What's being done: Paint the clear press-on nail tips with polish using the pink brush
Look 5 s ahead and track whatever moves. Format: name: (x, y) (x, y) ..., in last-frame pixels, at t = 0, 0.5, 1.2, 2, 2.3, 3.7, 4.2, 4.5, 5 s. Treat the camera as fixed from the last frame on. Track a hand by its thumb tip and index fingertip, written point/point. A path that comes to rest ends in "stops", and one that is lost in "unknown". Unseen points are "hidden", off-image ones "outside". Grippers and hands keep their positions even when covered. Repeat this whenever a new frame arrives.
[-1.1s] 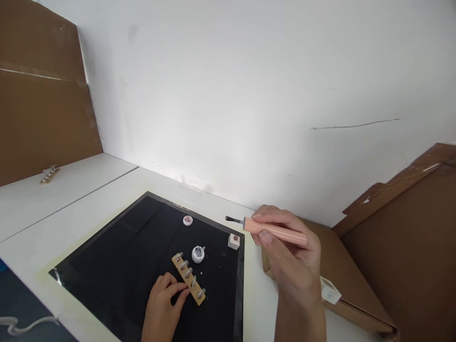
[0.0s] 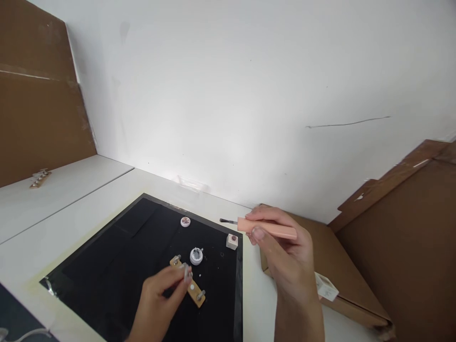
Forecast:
pink nail polish brush: (264, 228) (263, 225) (261, 224) (261, 226) (253, 227) (252, 227) (228, 227) (213, 254) (204, 257)
clear nail tip on peg: (187, 271) (216, 218) (220, 216) (218, 218) (221, 216) (217, 216) (189, 186) (185, 178) (185, 178)
left hand: (190, 274)/(196, 275) (215, 221)/(220, 224) (220, 219)/(228, 223) (217, 218)/(226, 225) (216, 219)/(225, 225) (212, 216)/(222, 220) (186, 188)/(191, 190) (181, 182)/(186, 184) (182, 181)/(186, 183)
right hand: (251, 222)/(246, 219) (258, 214)/(247, 231) (252, 210)/(245, 230) (248, 216)/(244, 219) (238, 215)/(239, 224) (236, 214)/(237, 221) (220, 224)/(216, 235) (208, 249)/(205, 252) (202, 255)/(196, 254)

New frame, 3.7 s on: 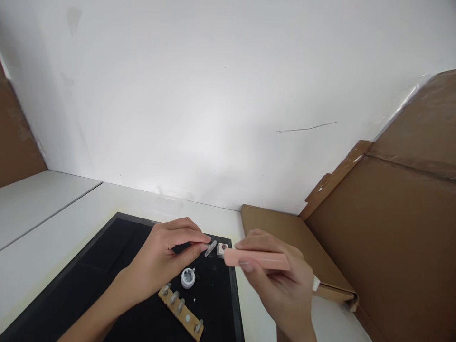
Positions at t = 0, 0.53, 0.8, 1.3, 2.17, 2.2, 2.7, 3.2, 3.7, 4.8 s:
pink nail polish brush: (254, 259) (220, 247) (206, 275) (196, 279) (194, 277) (194, 277) (209, 262) (240, 231) (234, 261) (260, 280)
clear nail tip on peg: (211, 248) (174, 214) (169, 204) (169, 203) (172, 203) (172, 203) (174, 205) (197, 227) (200, 241) (202, 250)
left hand: (203, 243)/(215, 245) (169, 213)/(176, 215) (162, 205)/(169, 208) (163, 203)/(168, 206) (165, 205)/(171, 206) (165, 205)/(172, 206) (169, 206)/(175, 209) (193, 229)/(197, 237) (198, 243)/(206, 251) (201, 248)/(212, 257)
right hand: (234, 244)/(236, 252) (211, 245)/(209, 259) (200, 271)/(196, 274) (193, 278)/(186, 277) (192, 274)/(187, 275) (191, 273)/(187, 275) (207, 254)/(201, 264) (240, 222)/(226, 232) (222, 252)/(213, 244) (238, 260)/(227, 263)

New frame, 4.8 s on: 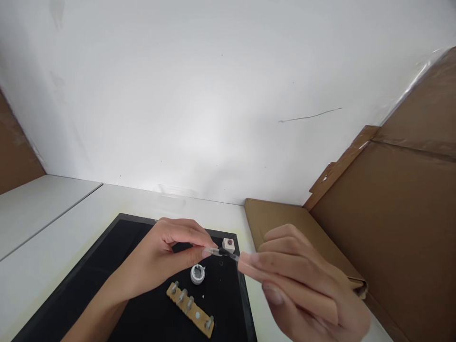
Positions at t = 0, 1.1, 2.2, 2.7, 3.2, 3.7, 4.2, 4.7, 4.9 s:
pink nail polish brush: (281, 284) (283, 270) (281, 238) (233, 306) (220, 316) (220, 317) (215, 322) (228, 310) (230, 304)
clear nail tip on peg: (212, 251) (217, 255) (210, 245) (183, 322) (193, 324) (197, 318) (194, 319) (192, 302) (192, 302)
clear nail tip on peg: (209, 323) (209, 323) (209, 323) (209, 323) (209, 323) (209, 323) (203, 331) (218, 309) (218, 308)
left hand: (210, 249)/(223, 258) (211, 248)/(228, 257) (203, 244)/(220, 246) (184, 324)/(186, 331) (196, 332)/(199, 335) (191, 321)/(199, 321) (187, 329)/(196, 322) (180, 340)/(190, 313) (181, 333)/(190, 308)
right hand: (253, 262)/(243, 266) (259, 254)/(254, 266) (268, 230)/(259, 229) (231, 311)/(220, 306) (217, 333)/(205, 324) (212, 335)/(205, 326) (202, 331)/(201, 341) (211, 311)/(212, 315) (212, 306)/(212, 308)

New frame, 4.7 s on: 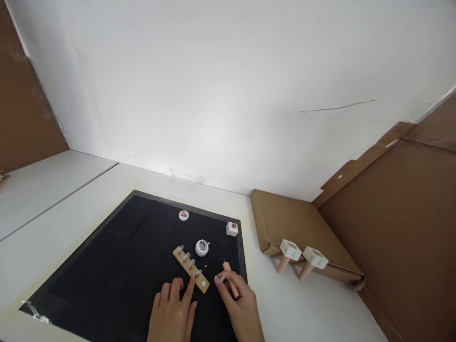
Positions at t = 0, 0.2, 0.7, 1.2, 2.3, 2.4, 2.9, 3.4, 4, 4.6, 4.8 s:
pink nail polish brush: (230, 278) (232, 273) (215, 243) (224, 229) (209, 250) (209, 250) (209, 252) (209, 252) (220, 253) (212, 251) (208, 252)
clear nail tip on peg: (220, 277) (221, 276) (201, 248) (192, 227) (185, 226) (185, 227) (185, 227) (185, 227) (182, 233) (181, 246) (184, 247)
left hand: (185, 296)/(195, 278) (188, 291)/(196, 274) (206, 249)/(210, 254) (193, 225)/(195, 227) (184, 232)/(185, 233) (184, 232)/(185, 233) (184, 233)/(185, 234) (184, 233)/(185, 235) (185, 237)/(188, 238) (186, 249)/(186, 250) (184, 251)/(187, 252)
right hand: (215, 276)/(214, 281) (217, 272)/(216, 274) (201, 248)/(198, 256) (213, 231)/(208, 223) (207, 248)/(208, 257) (207, 248)/(207, 257) (208, 249)/(210, 259) (210, 251)/(214, 262) (215, 250)/(218, 251) (203, 241)/(205, 248) (198, 243)/(201, 251)

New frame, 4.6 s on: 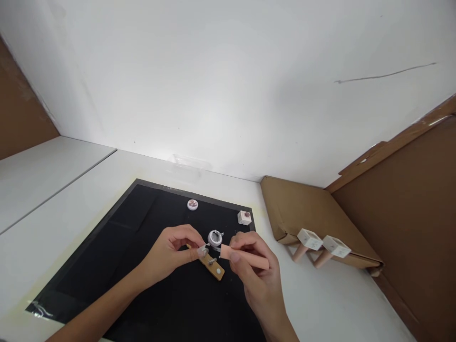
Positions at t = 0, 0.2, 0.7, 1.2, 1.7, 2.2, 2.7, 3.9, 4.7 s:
clear nail tip on peg: (202, 249) (205, 249) (207, 253) (207, 255) stops
left hand: (207, 250)/(206, 251) (203, 250)/(207, 252) (203, 252)/(210, 256) (204, 254)/(211, 258) (207, 254)/(212, 260) (207, 256)/(211, 262) (205, 257)/(213, 263) (213, 260)/(210, 259) (213, 260)/(209, 258)
right hand: (230, 245)/(232, 252) (224, 246)/(226, 255) (225, 251)/(227, 259) (227, 248)/(229, 257) (226, 255)/(228, 265) (225, 253)/(228, 262) (226, 256)/(229, 266) (227, 250)/(228, 259) (227, 252)/(228, 263)

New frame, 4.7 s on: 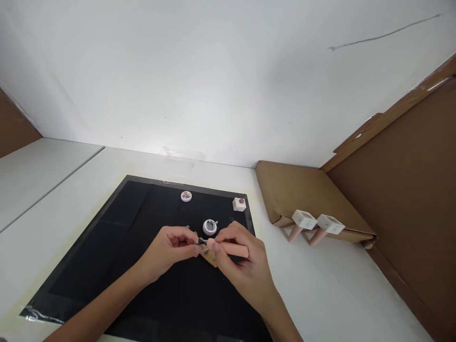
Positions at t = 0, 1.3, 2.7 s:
pink nail polish brush: (226, 248) (227, 243) (284, 273)
clear nail tip on peg: (201, 246) (203, 247) (217, 264)
left hand: (204, 248)/(201, 247) (203, 250)/(204, 249) (213, 264)/(218, 265)
right hand: (217, 239)/(218, 250) (222, 235)/(223, 244) (274, 264)/(267, 270)

